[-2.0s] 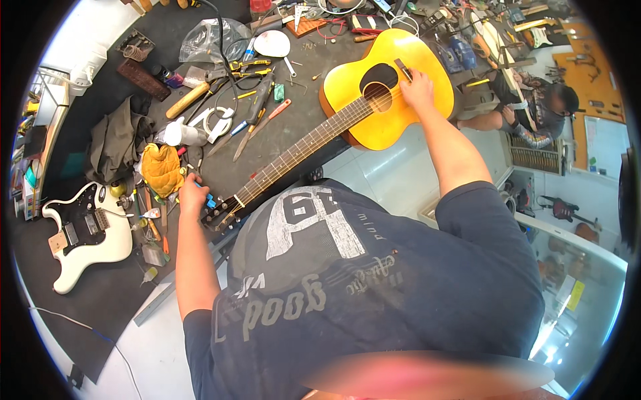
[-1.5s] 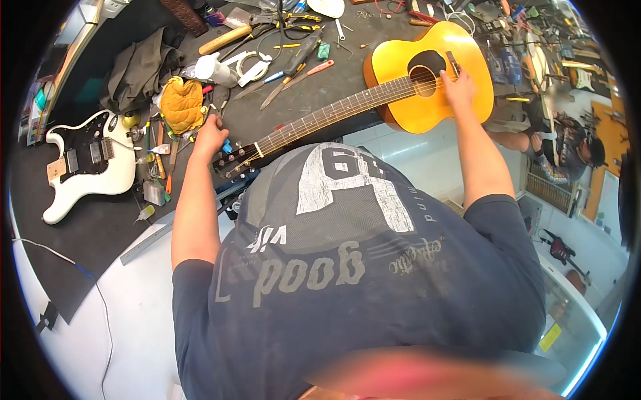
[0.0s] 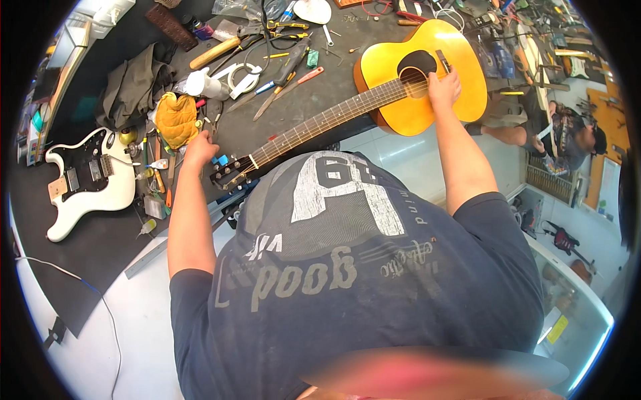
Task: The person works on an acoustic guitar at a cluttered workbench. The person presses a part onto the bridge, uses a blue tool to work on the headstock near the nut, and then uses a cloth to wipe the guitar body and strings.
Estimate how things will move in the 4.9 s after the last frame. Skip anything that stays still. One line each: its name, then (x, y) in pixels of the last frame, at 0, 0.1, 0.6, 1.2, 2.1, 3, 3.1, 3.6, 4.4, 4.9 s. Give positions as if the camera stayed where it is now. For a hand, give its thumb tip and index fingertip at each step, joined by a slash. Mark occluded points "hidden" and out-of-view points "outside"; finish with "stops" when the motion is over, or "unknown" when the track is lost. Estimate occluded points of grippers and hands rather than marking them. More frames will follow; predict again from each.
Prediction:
left hand: (214, 145)/(208, 141) (211, 146)/(205, 143) (212, 131)/(213, 132) (219, 134)/(216, 133) (217, 135)/(212, 133) (215, 140)/(211, 133) (215, 141)/(210, 134) (210, 143)/(206, 136) (211, 143)/(204, 139) (203, 143)/(196, 141)

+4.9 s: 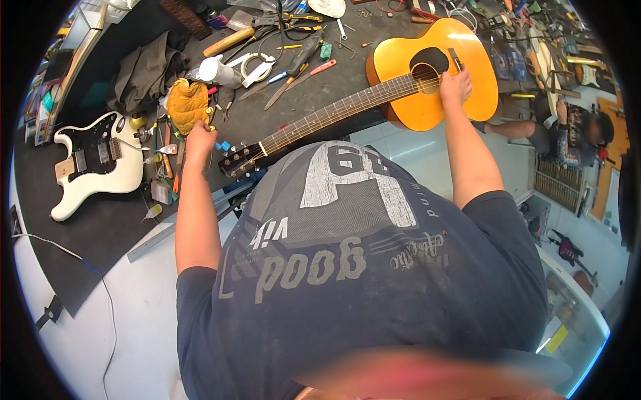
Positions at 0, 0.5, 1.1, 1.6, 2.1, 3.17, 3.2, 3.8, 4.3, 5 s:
blue string winder: (222, 146) (195, 156) (288, 195) (251, 193) (235, 182) (246, 181) (246, 181) (240, 185) (237, 186) (248, 182)
left hand: (214, 130)/(207, 129) (180, 160)/(175, 156) (285, 200)/(282, 194) (251, 198)/(249, 193) (231, 186)/(232, 182) (242, 178)/(250, 180) (244, 177)/(252, 179) (234, 185)/(240, 182) (228, 187)/(230, 186) (239, 184)/(241, 178)
right hand: (445, 69)/(465, 62) (443, 72)/(460, 59) (420, 82)/(423, 73) (415, 73)/(416, 63) (419, 69)/(420, 65) (422, 70)/(422, 66) (423, 71)/(422, 66) (423, 75)/(423, 68) (420, 72)/(422, 66) (418, 74)/(418, 65)

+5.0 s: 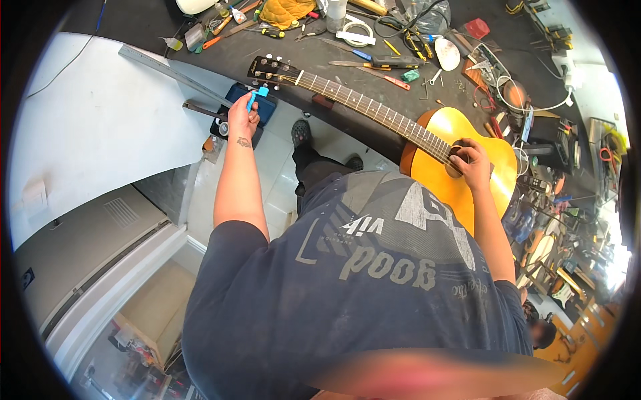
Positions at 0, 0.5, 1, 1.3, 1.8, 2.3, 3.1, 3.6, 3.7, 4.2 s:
blue string winder: (255, 97) (263, 95) (264, 93) (262, 93) (256, 94) (257, 95) (271, 89) (271, 99) (272, 99) (330, 53)
left hand: (249, 91)/(253, 89) (258, 91)/(259, 95) (263, 92)/(267, 95) (259, 90)/(261, 92) (252, 88)/(254, 92) (251, 89)/(253, 91) (265, 86)/(266, 84) (266, 91)/(270, 98) (269, 92)/(276, 99) (325, 50)/(320, 52)
right hand: (453, 157)/(459, 152) (454, 157)/(460, 152) (454, 159)/(461, 152) (454, 158)/(460, 152) (456, 159)/(461, 152) (452, 164)/(460, 152) (453, 162)/(460, 152) (452, 160)/(460, 152) (452, 158)/(460, 152) (413, 144)/(413, 133)

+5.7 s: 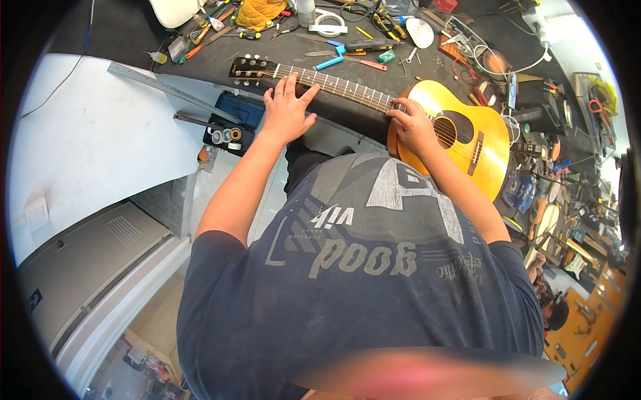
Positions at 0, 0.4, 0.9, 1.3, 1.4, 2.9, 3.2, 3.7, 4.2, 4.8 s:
right hand: (398, 119)/(392, 111) (396, 120)/(394, 113) (413, 86)/(414, 80) (405, 67)/(405, 65) (409, 73)/(409, 69) (435, 124)/(433, 118) (431, 116)/(431, 112) (429, 120)/(431, 116) (431, 122)/(431, 117) (434, 124)/(433, 120)

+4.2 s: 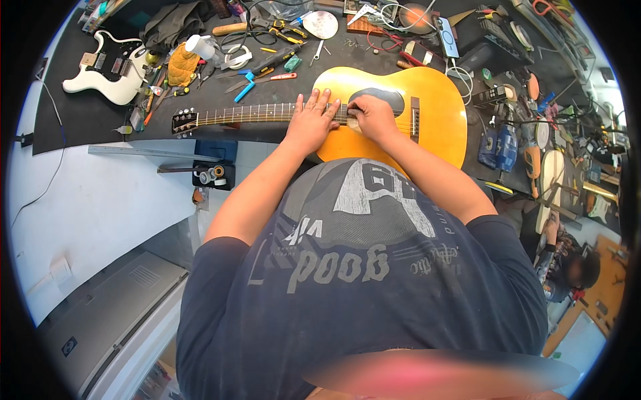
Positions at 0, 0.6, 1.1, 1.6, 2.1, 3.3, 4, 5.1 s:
right hand: (354, 108)/(353, 104) (357, 110)/(353, 107) (355, 121)/(351, 119) (359, 116)/(355, 113) (353, 103)/(354, 99) (357, 96)/(355, 91) (352, 99)/(354, 95) (357, 114)/(357, 111)

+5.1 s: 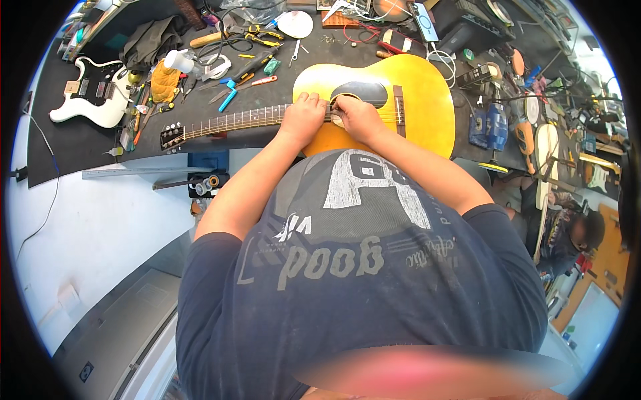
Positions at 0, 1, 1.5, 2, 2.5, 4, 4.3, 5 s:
left hand: (318, 109)/(318, 104) (295, 125)/(297, 121) (257, 134)/(254, 135) (229, 142)/(214, 126) (227, 151)/(214, 128) (227, 151)/(216, 128) (225, 149)/(212, 129) (206, 147)/(190, 134)
right hand: (340, 109)/(340, 106) (294, 118)/(296, 113) (299, 138)/(282, 116) (297, 133)/(279, 118) (297, 133)/(279, 118) (297, 133)/(279, 118) (282, 132)/(268, 119) (240, 136)/(222, 127)

